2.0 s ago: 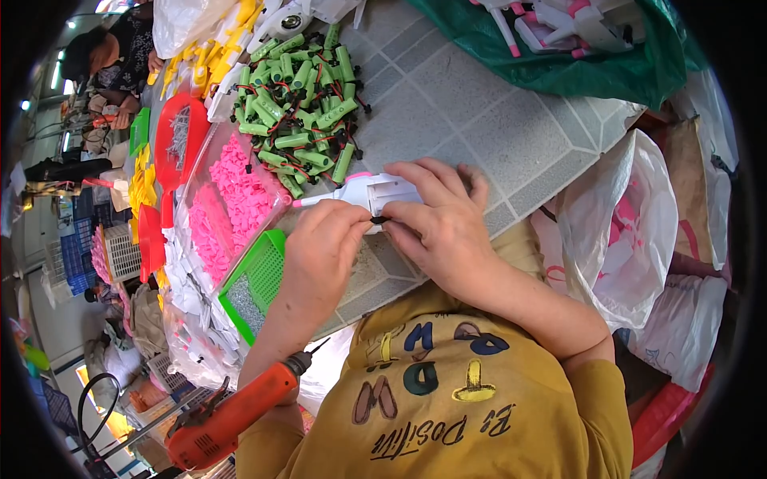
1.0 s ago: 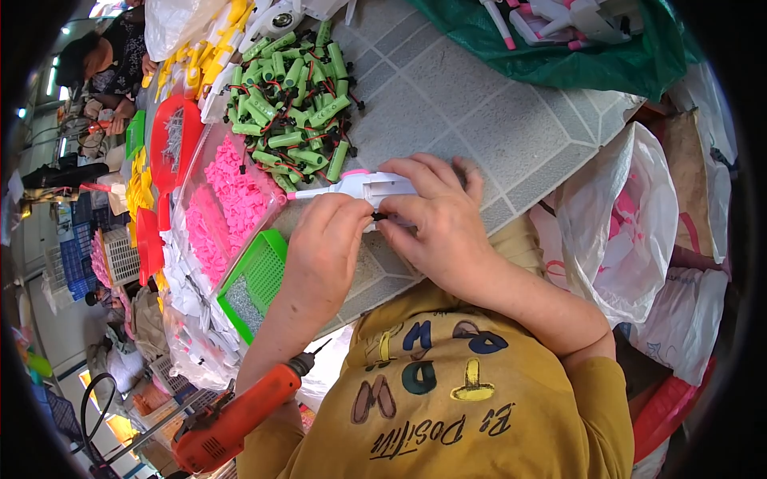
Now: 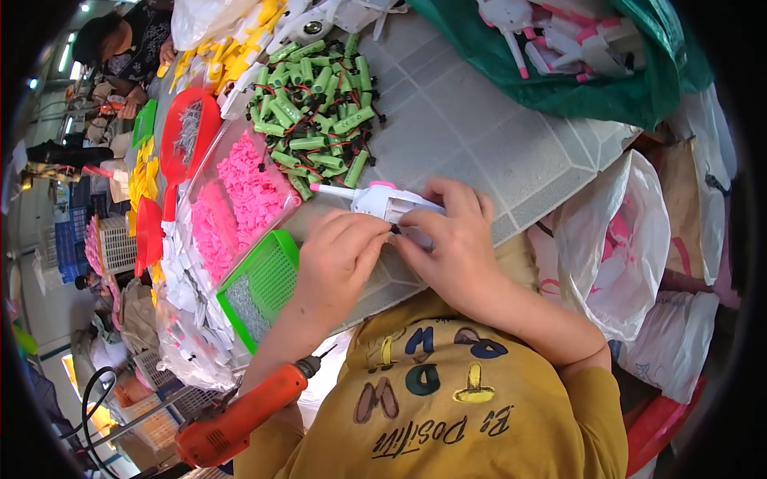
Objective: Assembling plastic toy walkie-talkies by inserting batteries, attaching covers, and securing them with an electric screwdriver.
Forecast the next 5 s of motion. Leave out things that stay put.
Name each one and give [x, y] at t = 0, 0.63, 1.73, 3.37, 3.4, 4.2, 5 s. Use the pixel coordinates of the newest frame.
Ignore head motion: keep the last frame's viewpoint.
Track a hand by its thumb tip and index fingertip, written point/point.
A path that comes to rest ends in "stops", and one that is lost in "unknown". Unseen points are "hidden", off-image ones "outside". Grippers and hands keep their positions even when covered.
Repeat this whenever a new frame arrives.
white and pink toy walkie-talkie: [389, 204] [387, 226] [387, 224] [405, 231] [404, 233] [399, 232] [393, 255]
green battery with wires: hidden hidden hidden [327, 230] [327, 230] [327, 230] [346, 243]
small black connector: [394, 229] [388, 245] [385, 251] [385, 244] [383, 244] [379, 244] [392, 249]
left hand: [378, 235]/[379, 224] [372, 256]/[369, 239] [377, 257]/[374, 243] [383, 254]/[373, 244] [383, 254]/[373, 242] [371, 255]/[365, 237] [348, 217]/[349, 208]
right hand: [404, 242]/[409, 219] [411, 262]/[394, 207] [401, 269]/[394, 243] [418, 287]/[406, 255] [419, 284]/[407, 254] [397, 245]/[386, 234] [407, 251]/[399, 239]

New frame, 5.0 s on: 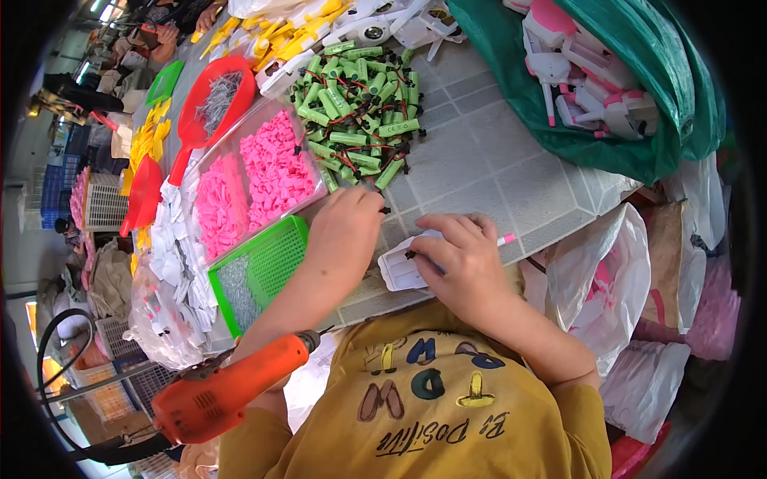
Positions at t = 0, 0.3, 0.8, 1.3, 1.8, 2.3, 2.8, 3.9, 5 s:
white and pink toy walkie-talkie: [410, 260] [408, 258] [409, 259] [414, 257] [412, 255] [408, 255] [406, 256] [442, 235] [441, 217]
green battery with wires: [371, 239] [375, 245] [361, 262] [369, 267] hidden hidden hidden [375, 260] [392, 252]
small black connector: [410, 254] [409, 251] [409, 250] [406, 252] [404, 251] [405, 250] [404, 250] [414, 235] hidden
left hand: [371, 217]/[373, 208] [376, 228]/[377, 215] [381, 257]/[383, 244] [391, 260]/[386, 247] [390, 260]/[394, 248] [388, 260]/[396, 248] [392, 256]/[397, 244] [404, 253]/[394, 234] [403, 259]/[403, 228]
right hand: [423, 258]/[420, 245] [421, 256]/[418, 244] [421, 256]/[419, 243] [419, 255]/[419, 246] [416, 256]/[417, 248] [416, 257]/[416, 249] [417, 258]/[415, 247] [446, 268]/[441, 241] [427, 226]/[434, 183]

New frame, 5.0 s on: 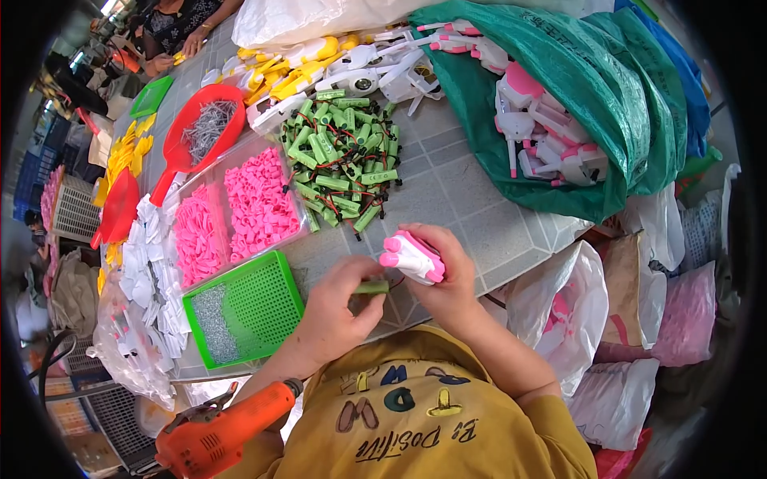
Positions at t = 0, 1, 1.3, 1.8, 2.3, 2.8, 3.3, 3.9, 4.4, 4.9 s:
white and pink toy walkie-talkie: [413, 257] [401, 282] [438, 230] [411, 260] [417, 253] [441, 222] [418, 220] [409, 231] [401, 229] [409, 230]
green battery with wires: [370, 287] [398, 292] [406, 293] [391, 276] [395, 270] [410, 269] [391, 265] [399, 257] [410, 270] [418, 254]
small black connector: hidden hidden [415, 248] [417, 242] [419, 237] [421, 231] [404, 238] hidden hidden [390, 245]
left hand: [379, 294]/[380, 267] [385, 290]/[373, 258] [408, 308]/[384, 237] [381, 261]/[361, 237] [380, 266]/[364, 226] [406, 293]/[390, 243] [386, 275]/[385, 254] [400, 262]/[393, 238] [411, 262]/[411, 244] [395, 261]/[365, 220]
right hand: [400, 266]/[409, 227] [402, 281]/[403, 248] [418, 260]/[418, 207] [402, 276]/[404, 231] [407, 275]/[415, 228] [425, 242]/[425, 197] [414, 252]/[419, 196] [418, 255]/[404, 209] [428, 229]/[403, 204] [416, 258]/[409, 198]

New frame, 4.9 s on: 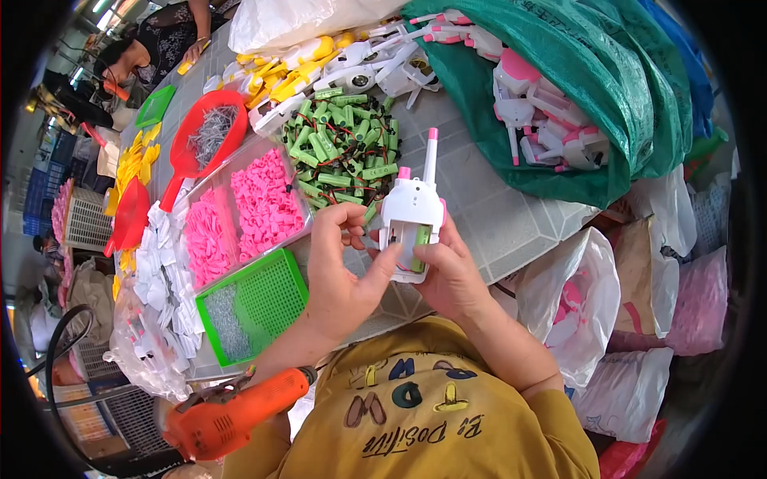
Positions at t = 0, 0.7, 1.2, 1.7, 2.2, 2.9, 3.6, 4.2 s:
white and pink toy walkie-talkie: [411, 222] [402, 212] [390, 214] [405, 218] [405, 220] [411, 222] [342, 211] [332, 206]
green battery with wires: [421, 245] [413, 227] [403, 230] [416, 235] [418, 236] [423, 237] [348, 232] hidden
white battery cover: hidden hidden hidden hidden hidden hidden [271, 214] [323, 221]
small black connector: [393, 237] [385, 229] hidden hidden hidden hidden [325, 221] hidden
left hand: [398, 253]/[367, 213] [399, 255]/[376, 207] [384, 253]/[370, 208] [204, 248]/[202, 236] [199, 289]/[188, 279] [196, 271]/[176, 259] [270, 250]/[242, 201] [320, 256]/[293, 220]
right hand: [418, 249]/[410, 190] [403, 240]/[406, 178] [395, 246]/[399, 183] [407, 244]/[404, 180] [426, 201]/[400, 180] [427, 203]/[403, 182] [371, 186]/[337, 175] [369, 193]/[346, 165]

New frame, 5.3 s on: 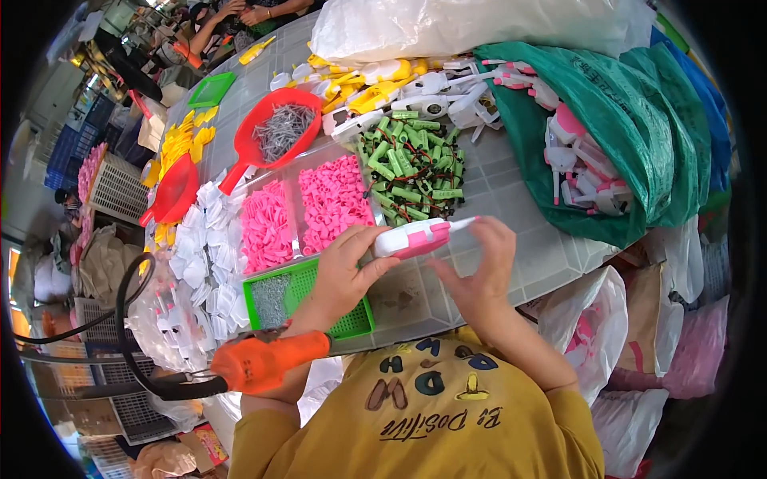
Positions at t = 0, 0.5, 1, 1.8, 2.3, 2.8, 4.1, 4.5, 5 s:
white and pink toy walkie-talkie: [413, 238] [416, 263] [394, 270] [393, 273] [393, 273] [393, 273] [391, 273] [392, 272] [411, 267]
white battery cover: [394, 239] [397, 251] [381, 272] [381, 275] [381, 275] [381, 275] [379, 274] [384, 269] [400, 260]
orange electric screwdriver: [268, 359] [268, 359] [240, 304] [235, 289] [240, 291] [242, 279] [285, 292] [314, 262] [274, 385]
left hand: [397, 263]/[385, 230] [355, 255]/[361, 247] [283, 301]/[265, 270] [275, 272]/[259, 265] [277, 273]/[262, 267] [278, 267]/[263, 259] [342, 280]/[322, 259] [362, 276]/[349, 261] [218, 339]/[333, 337]
right hand: [431, 261]/[467, 220] [410, 272]/[410, 240] [402, 292]/[387, 276] [394, 290]/[383, 266] [394, 291]/[384, 267] [392, 290]/[383, 266] [393, 294]/[382, 268] [392, 294]/[380, 266] [412, 285]/[416, 242]

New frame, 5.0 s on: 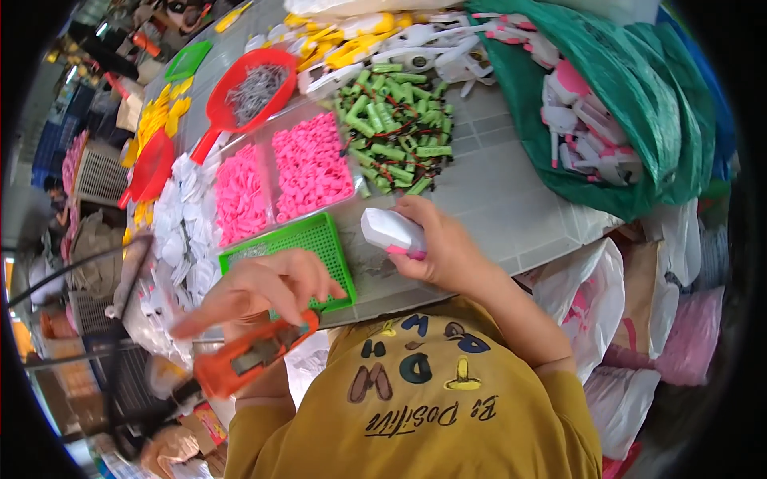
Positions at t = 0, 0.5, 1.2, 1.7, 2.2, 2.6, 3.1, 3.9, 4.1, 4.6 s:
white and pink toy walkie-talkie: [394, 232] [613, 262] hidden hidden hidden hidden hidden hidden hidden hidden
white battery cover: [382, 225] [619, 251] hidden hidden hidden hidden hidden hidden hidden hidden
white and pink toy walkie-talkie: hidden hidden hidden [517, 152] [529, 240] [526, 234] [493, 224] [465, 212] [463, 214] [460, 216]
small black connector: hidden hidden hidden hidden hidden hidden [350, 100] [442, 214] [448, 213] [449, 220]
left hand: [177, 328]/[300, 320] [431, 304]/[435, 285] [446, 291]/[446, 280] [407, 210]/[403, 194] [328, 134]/[327, 133] [345, 149]/[331, 145] [359, 102]/[350, 90] [428, 217]/[433, 206] [435, 218]/[440, 208] [429, 235]/[443, 219]
right hand: [396, 252]/[400, 204] [601, 270]/[617, 257] [544, 155]/[553, 158] [543, 206]/[546, 200] [529, 236]/[555, 220] [508, 239]/[543, 217] [495, 221]/[490, 193] [463, 209]/[469, 185] [462, 211]/[473, 181] [456, 214]/[470, 184]

